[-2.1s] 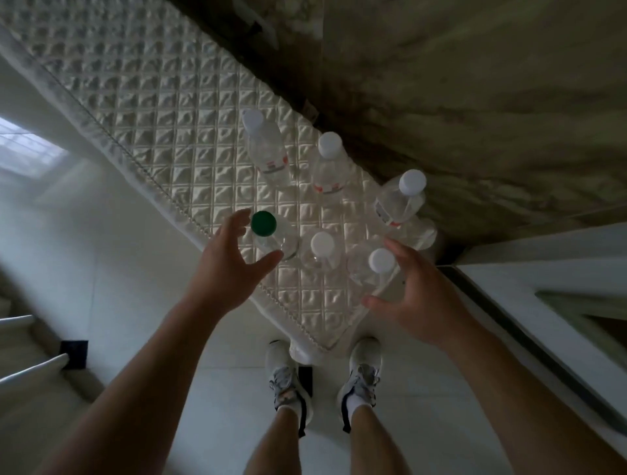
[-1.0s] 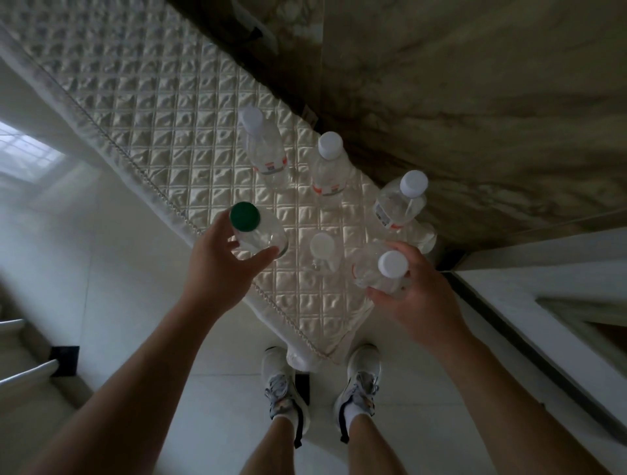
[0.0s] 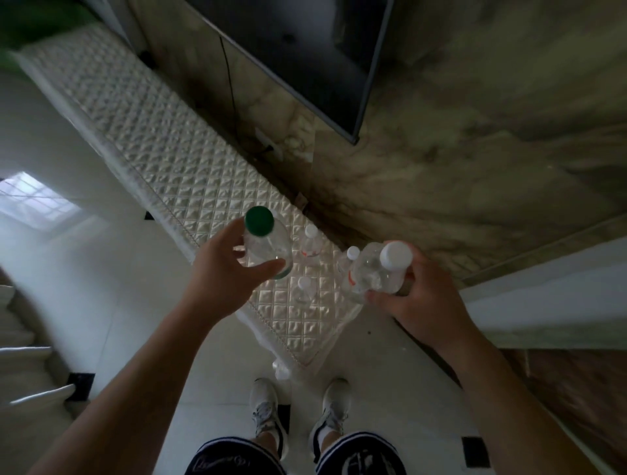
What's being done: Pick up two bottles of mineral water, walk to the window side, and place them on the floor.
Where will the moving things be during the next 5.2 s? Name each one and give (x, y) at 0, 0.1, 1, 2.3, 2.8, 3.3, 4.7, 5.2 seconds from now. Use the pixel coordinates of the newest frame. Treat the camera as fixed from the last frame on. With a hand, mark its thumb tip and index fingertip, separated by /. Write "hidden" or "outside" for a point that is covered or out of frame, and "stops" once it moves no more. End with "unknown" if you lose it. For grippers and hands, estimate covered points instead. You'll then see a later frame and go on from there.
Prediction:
green-capped clear water bottle: (267, 242) (265, 242) (189, 257) outside outside outside outside outside
white-capped clear water bottle with red label: (377, 269) (383, 270) (396, 261) outside outside outside outside outside
left hand: (284, 265)/(268, 222) (284, 265)/(267, 223) (231, 281)/(175, 212) outside outside outside outside outside
right hand: (361, 295)/(379, 252) (367, 296)/(388, 247) (375, 311)/(388, 222) outside outside outside outside outside

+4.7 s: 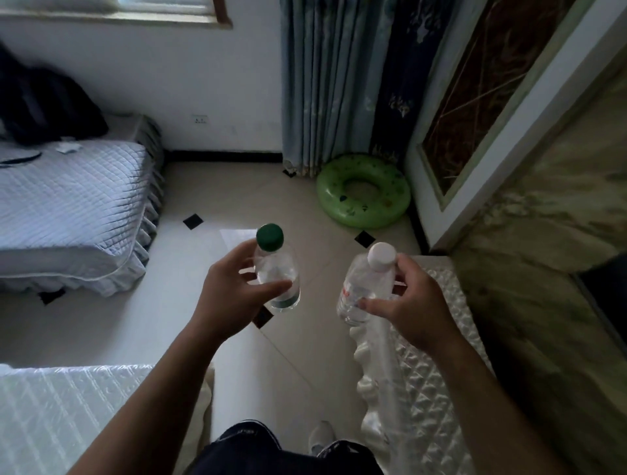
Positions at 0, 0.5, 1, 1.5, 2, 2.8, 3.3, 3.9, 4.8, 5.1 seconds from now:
green-capped clear water bottle: (277, 267) (235, 162) (203, 100) (204, 59) (172, 37) (137, 17) (138, 17) (164, 85) (185, 149) (186, 153)
white-capped clear water bottle with red label: (367, 282) (291, 164) (245, 103) (239, 56) (200, 27) (161, 8) (160, 14) (179, 82) (199, 148) (200, 152)
left hand: (290, 284)/(276, 242) (244, 172)/(234, 146) (210, 107)/(202, 87) (211, 63)/(202, 52) (178, 42)/(170, 28) (142, 22)/(137, 11) (144, 23)/(137, 11) (168, 87)/(165, 82) (189, 154)/(185, 145) (189, 157)/(186, 150)
right hand: (356, 304)/(371, 263) (291, 190)/(302, 160) (248, 126)/(256, 105) (242, 77)/(245, 59) (205, 46)/(208, 33) (166, 25)/(166, 12) (164, 28)/(162, 15) (177, 90)/(181, 83) (198, 153)/(200, 148) (198, 157)/(201, 152)

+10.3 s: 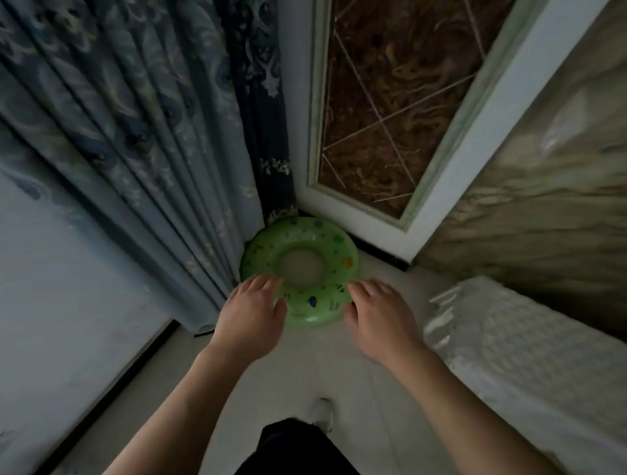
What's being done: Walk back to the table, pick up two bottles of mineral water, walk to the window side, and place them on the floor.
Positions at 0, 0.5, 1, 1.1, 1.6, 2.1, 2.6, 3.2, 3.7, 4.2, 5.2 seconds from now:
left hand: (282, 295)/(279, 274) (361, 269)/(357, 250) (525, 326)/(498, 306) (564, 340)/(527, 322) outside outside outside outside outside outside outside
right hand: (349, 303)/(352, 292) (433, 281)/(427, 278) (620, 348)/(594, 345) outside outside outside outside outside outside outside outside

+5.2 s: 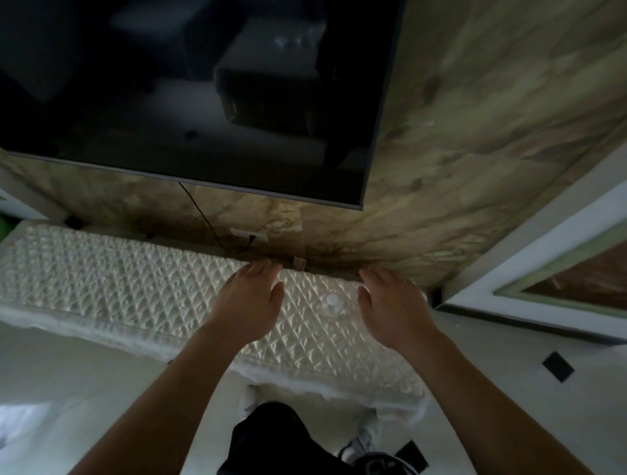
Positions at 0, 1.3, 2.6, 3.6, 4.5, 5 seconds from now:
white-capped clear water bottle with red label: (332, 306) (332, 306) (332, 306) (324, 296) (268, 275) (242, 276)
white-capped clear water bottle with red label: (391, 338) (391, 338) (391, 338) (390, 329) (355, 293) (337, 269)
left hand: (280, 281)/(278, 262) (335, 308)/(332, 293) (341, 314)/(325, 299) (336, 304)/(318, 286) (289, 294)/(262, 263) (268, 287)/(228, 254)
right hand: (361, 285)/(362, 270) (408, 323)/(408, 310) (386, 353)/(391, 320) (382, 346)/(390, 314) (337, 316)/(357, 269) (320, 295)/(336, 242)

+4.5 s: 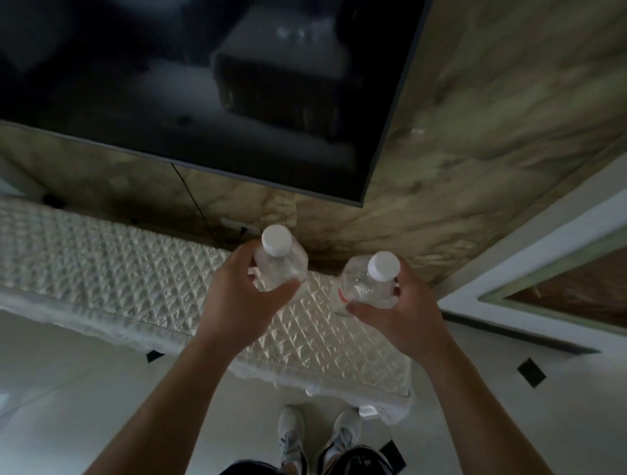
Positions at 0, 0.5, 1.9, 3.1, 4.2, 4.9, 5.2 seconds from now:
white-capped clear water bottle with red label: (280, 261) (259, 258) outside outside outside outside outside
white-capped clear water bottle with red label: (366, 285) (357, 256) outside outside outside outside outside
left hand: (301, 282)/(274, 249) (285, 271)/(245, 235) outside outside outside outside outside
right hand: (347, 306)/(368, 261) (338, 282)/(358, 230) outside outside outside outside outside

